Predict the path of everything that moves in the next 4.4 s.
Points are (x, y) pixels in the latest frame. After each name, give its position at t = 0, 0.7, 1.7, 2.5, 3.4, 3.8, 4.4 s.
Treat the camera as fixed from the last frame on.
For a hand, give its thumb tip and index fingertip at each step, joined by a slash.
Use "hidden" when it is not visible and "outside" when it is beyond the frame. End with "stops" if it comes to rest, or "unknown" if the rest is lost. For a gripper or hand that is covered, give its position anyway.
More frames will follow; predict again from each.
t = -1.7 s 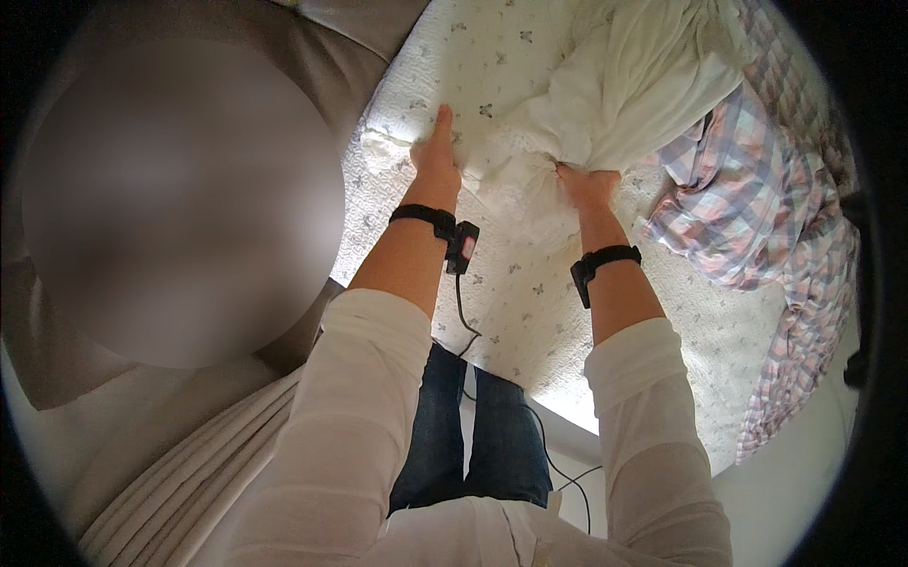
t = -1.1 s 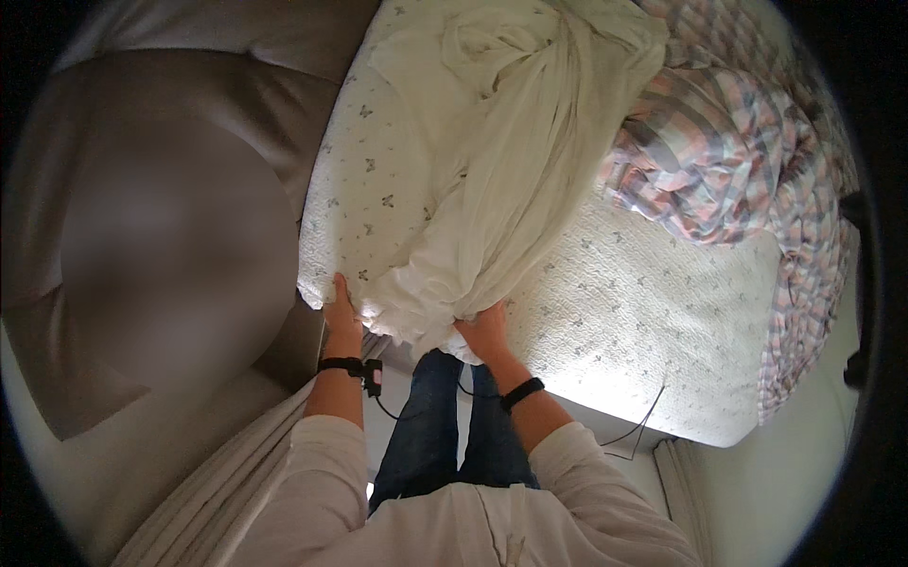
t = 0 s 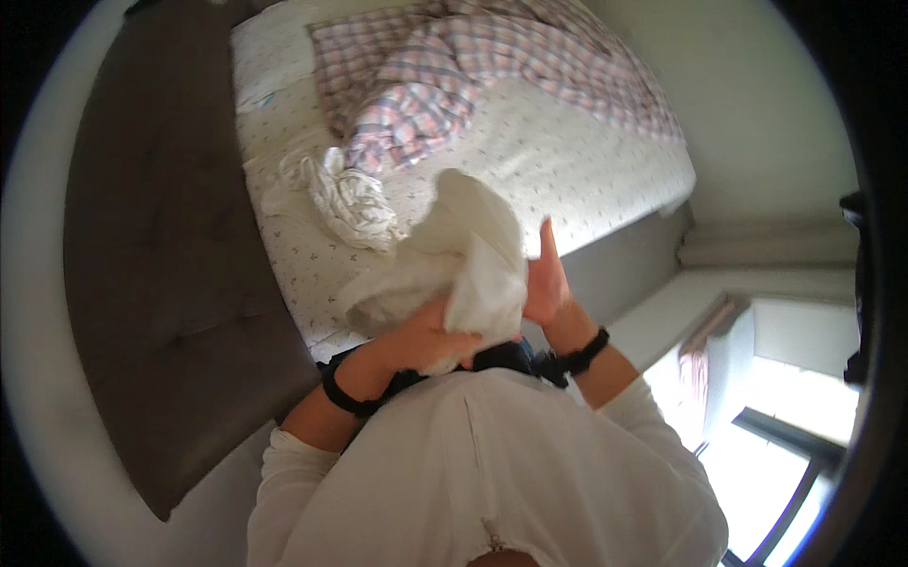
white satin pajama pants: (454, 262) (654, 185) (730, 130) (739, 139) (732, 124) (749, 160) (747, 168)
left hand: (467, 340)/(485, 312) (611, 173)/(628, 150) outside outside outside (786, 84)/(778, 65) (794, 80)/(784, 55)
right hand: (531, 225)/(473, 242) (687, 224)/(683, 158) (801, 148)/(798, 138) (800, 178)/(802, 175) (813, 128)/(811, 129) (784, 95)/(776, 83) (771, 104)/(770, 87)

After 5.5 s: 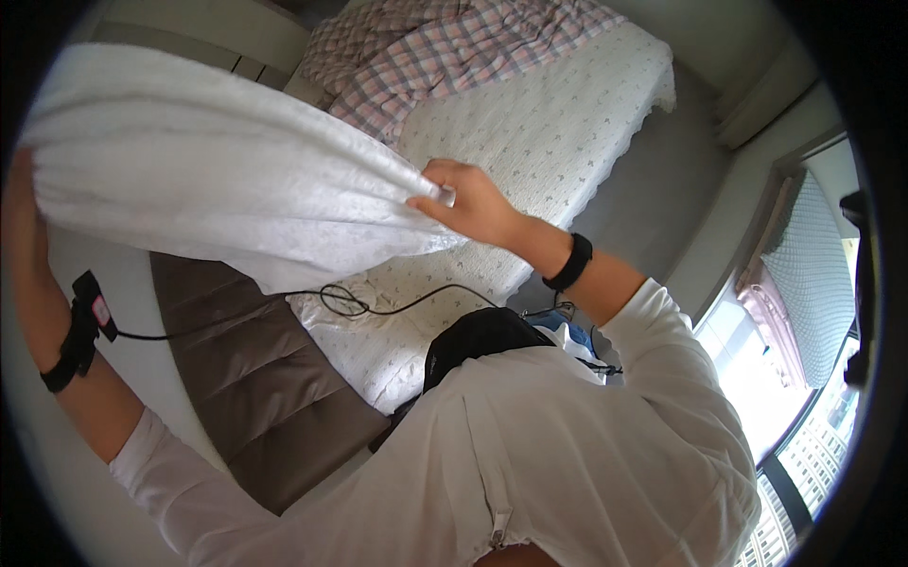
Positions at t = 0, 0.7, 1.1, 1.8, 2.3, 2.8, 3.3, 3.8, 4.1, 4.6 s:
white satin pajama pants: (234, 177) (229, 245) (254, 244) (389, 245) (489, 189) (508, 172) (502, 170) (449, 178) (455, 222) (460, 235)
right hand: (416, 207)/(419, 196) (443, 261)/(448, 251) (474, 248)/(465, 214) (606, 157)/(606, 148) (576, 94)/(582, 86) (561, 122)/(580, 118) (565, 106)/(571, 106) (474, 196)/(464, 178) (449, 261)/(440, 246) (503, 188)/(524, 174)

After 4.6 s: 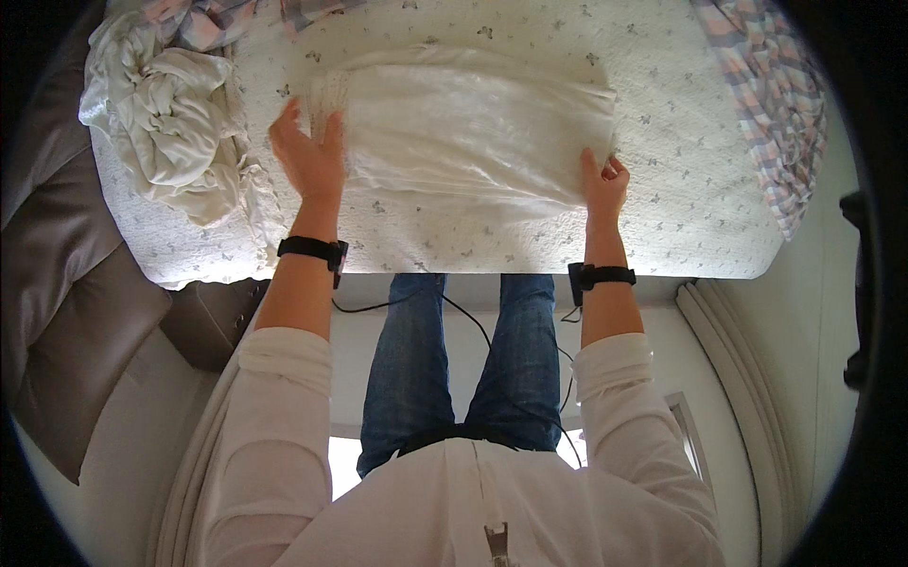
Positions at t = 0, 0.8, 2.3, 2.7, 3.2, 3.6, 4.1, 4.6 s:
white satin pajama pants: (461, 128) (526, 128) (709, 175) stops
white satin pajama top with lettering: (167, 125) (167, 125) (167, 125) (163, 107) (199, 229) (378, 426) hidden hidden
left hand: (341, 117)/(302, 111) (575, 170)/(552, 117) (303, 164)/(242, 178) (203, 162)/(201, 175) (396, 417)/(393, 407) (352, 348)/(320, 302) unknown
right hand: (584, 151)/(610, 164) (588, 155)/(573, 148) (629, 289)/(626, 286) (549, 328)/(547, 325) (286, 248)/(302, 191) (454, 369)/(412, 348) unknown

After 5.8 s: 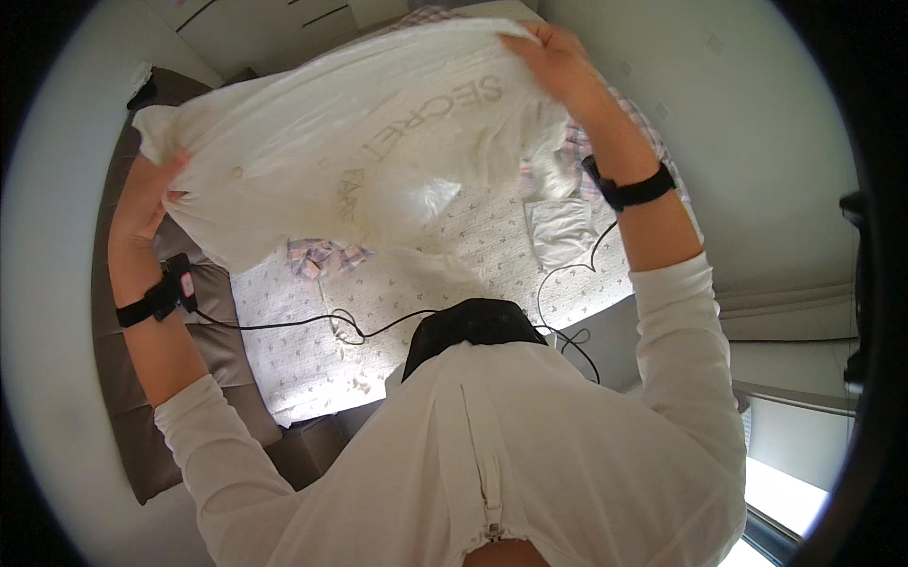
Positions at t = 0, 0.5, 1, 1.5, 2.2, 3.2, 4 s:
white satin pajama top with lettering: (369, 149) (400, 126) (485, 146) (448, 180) (442, 216) (417, 185) (470, 251)
left hand: (184, 138)/(189, 134) (167, 84)/(183, 85) (456, 184)/(446, 165) (383, 109)/(424, 108) (438, 196)/(414, 153) (308, 176)/(312, 172) (386, 218)/(397, 215)
right hand: (497, 40)/(497, 38) outside outside (466, 221)/(495, 142) (400, 170)/(404, 171) (486, 129)/(461, 137) (511, 231)/(510, 232)

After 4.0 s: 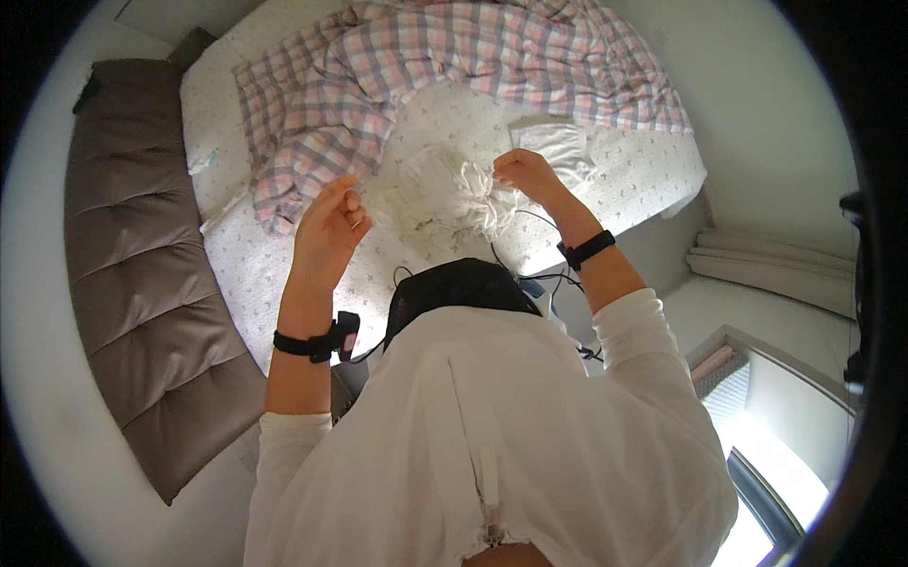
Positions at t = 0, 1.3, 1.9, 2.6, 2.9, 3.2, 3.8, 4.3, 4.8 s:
white satin pajama top with lettering: (447, 198) (361, 203) (286, 227) (341, 196) (395, 198) (442, 174) (429, 145) (433, 168) (407, 214)
left hand: (340, 187)/(353, 180) (274, 190)/(322, 157) (159, 222)/(210, 165) (340, 161)/(312, 137) (378, 198)/(378, 162) (363, 205)/(360, 166) (316, 167)/(308, 143) (317, 254)/(321, 206) (400, 198)/(378, 177)
right hand: (493, 173)/(492, 173) (441, 206)/(438, 183) (350, 218)/(344, 186) (364, 190)/(376, 183) (386, 170)/(398, 173) (486, 57)/(444, 71) (615, 23)/(569, 19) (626, 46)/(611, 54) (390, 169)/(395, 167)

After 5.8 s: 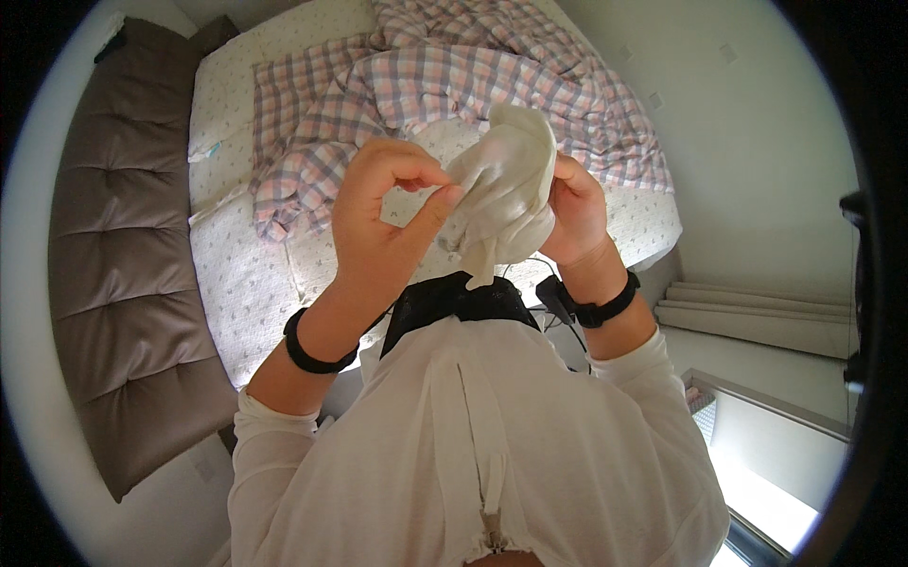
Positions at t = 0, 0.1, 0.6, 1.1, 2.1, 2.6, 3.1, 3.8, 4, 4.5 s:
white satin pajama top with lettering: (499, 191) (501, 195) (510, 208) (440, 188) (438, 217) (411, 238) (388, 224) (437, 266) (442, 257) (410, 186)
left hand: (456, 192)/(440, 178) (474, 194)/(460, 176) (484, 221)/(470, 180) (323, 144)/(334, 134) (332, 186)/(347, 199) (352, 184)/(387, 185) (278, 174)/(310, 174) (335, 267)/(342, 272) (338, 280)/(339, 281) (328, 163)/(335, 162)
right hand: (545, 156)/(502, 136) (551, 164)/(505, 141) (583, 213)/(547, 167) (586, 219)/(597, 177) (589, 195)/(592, 199) (465, 265)/(492, 228) (496, 206)/(491, 203) (550, 268)/(547, 266) (555, 245)/(548, 252) (496, 149)/(483, 150)

